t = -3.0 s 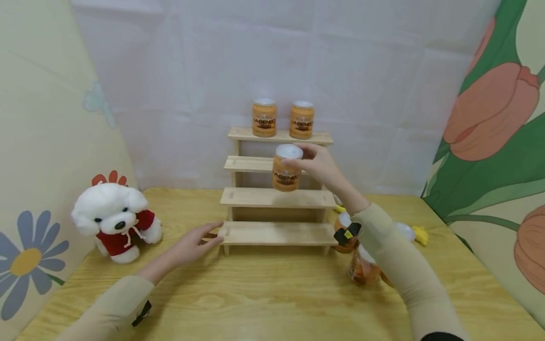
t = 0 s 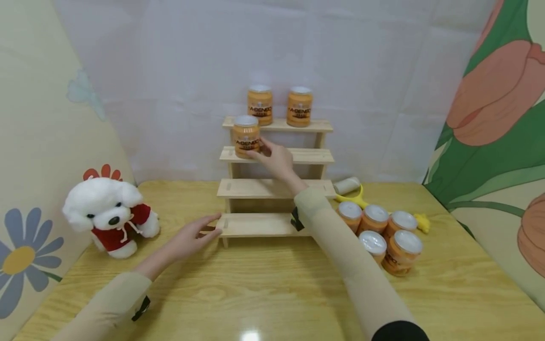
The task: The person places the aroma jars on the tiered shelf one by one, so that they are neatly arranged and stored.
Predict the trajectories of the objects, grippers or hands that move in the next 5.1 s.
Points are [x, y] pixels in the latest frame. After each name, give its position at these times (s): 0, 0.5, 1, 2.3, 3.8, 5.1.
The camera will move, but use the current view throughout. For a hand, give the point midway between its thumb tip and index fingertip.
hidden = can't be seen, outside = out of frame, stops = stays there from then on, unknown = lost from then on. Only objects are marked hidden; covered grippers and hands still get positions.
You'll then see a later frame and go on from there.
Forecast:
right hand: [237, 144] [236, 147] [237, 148] [276, 165] [363, 220] [380, 239]

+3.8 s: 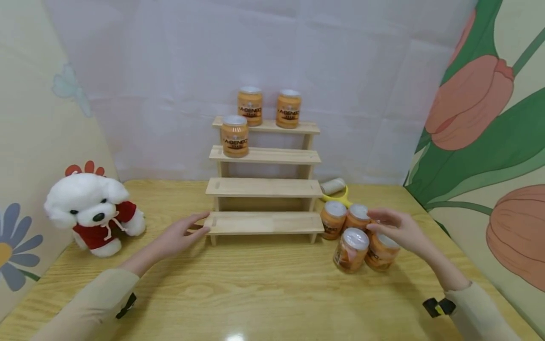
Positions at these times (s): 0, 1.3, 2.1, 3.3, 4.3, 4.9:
orange aroma jar with white lid: [382, 252] [386, 254] [383, 254] [394, 243] [351, 196] [315, 168]
right hand: [348, 218] [363, 236] [364, 236] [375, 230] [337, 184] [301, 156]

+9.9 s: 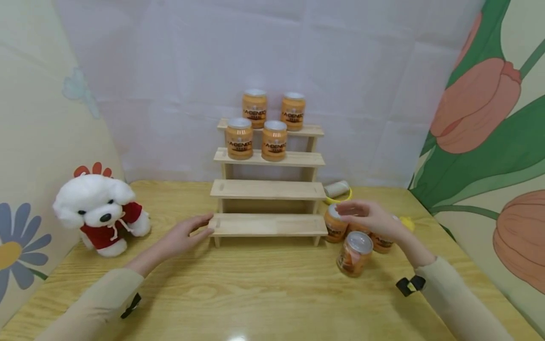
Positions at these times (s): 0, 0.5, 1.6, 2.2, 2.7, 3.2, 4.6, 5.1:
orange aroma jar with white lid: [354, 253] [354, 253] [348, 252] [350, 254] [348, 252] [348, 252] [346, 208] [336, 187]
right hand: [320, 211] [330, 233] [328, 241] [331, 241] [331, 241] [328, 242] [329, 196] [319, 177]

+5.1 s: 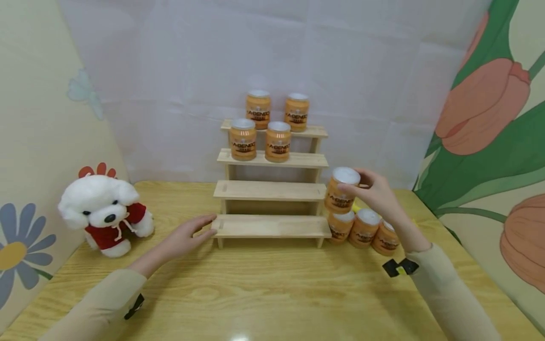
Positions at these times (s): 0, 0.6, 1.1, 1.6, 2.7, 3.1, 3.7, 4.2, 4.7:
orange aroma jar with white lid: [341, 189] [329, 166] [317, 156] [311, 149] [308, 145] stops
right hand: [323, 178] [310, 154] [298, 143] [294, 136] [292, 132] [290, 133] [298, 138] [312, 153] [332, 169]

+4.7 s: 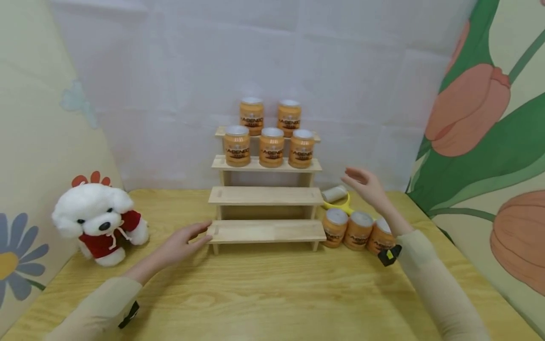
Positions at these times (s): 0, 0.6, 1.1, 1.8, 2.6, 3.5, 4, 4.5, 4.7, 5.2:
orange aroma jar with white lid: [381, 238] [381, 238] [381, 238] [383, 234] [383, 235] [371, 239] [347, 227] [322, 215] [313, 210] [294, 203]
right hand: [325, 172] [346, 199] [357, 213] [364, 220] [364, 227] [356, 228] [337, 217] [315, 204] [304, 202] [281, 195]

